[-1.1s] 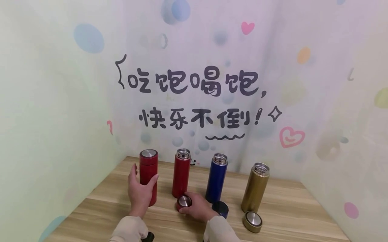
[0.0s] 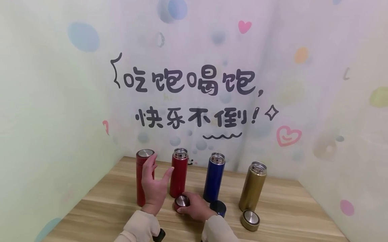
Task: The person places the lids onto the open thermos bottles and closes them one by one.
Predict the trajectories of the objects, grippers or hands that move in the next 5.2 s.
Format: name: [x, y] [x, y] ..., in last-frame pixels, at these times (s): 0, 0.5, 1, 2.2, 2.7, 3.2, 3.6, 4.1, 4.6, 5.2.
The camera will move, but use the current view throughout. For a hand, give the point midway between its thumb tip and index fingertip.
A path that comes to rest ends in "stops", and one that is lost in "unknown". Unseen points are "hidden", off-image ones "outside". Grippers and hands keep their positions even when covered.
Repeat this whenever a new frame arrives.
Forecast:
red thermos lid with steel top: [182, 203] [182, 203] [186, 196] [193, 185] [195, 178] [199, 170] [200, 166] [196, 160] [193, 157] [188, 156]
red thermos bottle: [179, 174] [179, 174] [178, 173] [178, 175] [179, 177] [181, 180] stops
left hand: [163, 161] [171, 160] [177, 163] [178, 167] [179, 170] [180, 172] stops
right hand: [178, 202] [178, 202] [182, 194] [191, 182] [194, 175] [199, 168] [201, 163] [195, 157] [192, 152] [185, 151]

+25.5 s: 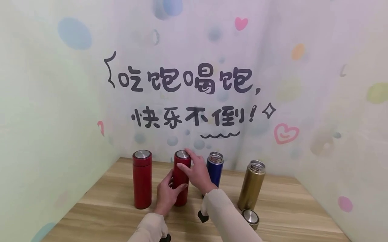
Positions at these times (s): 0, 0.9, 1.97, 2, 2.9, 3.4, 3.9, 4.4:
left hand: [179, 174] [177, 175] [191, 181] [192, 181] [206, 175] [213, 171] stops
right hand: [181, 156] [194, 174] [214, 196] [214, 197] [211, 205] stops

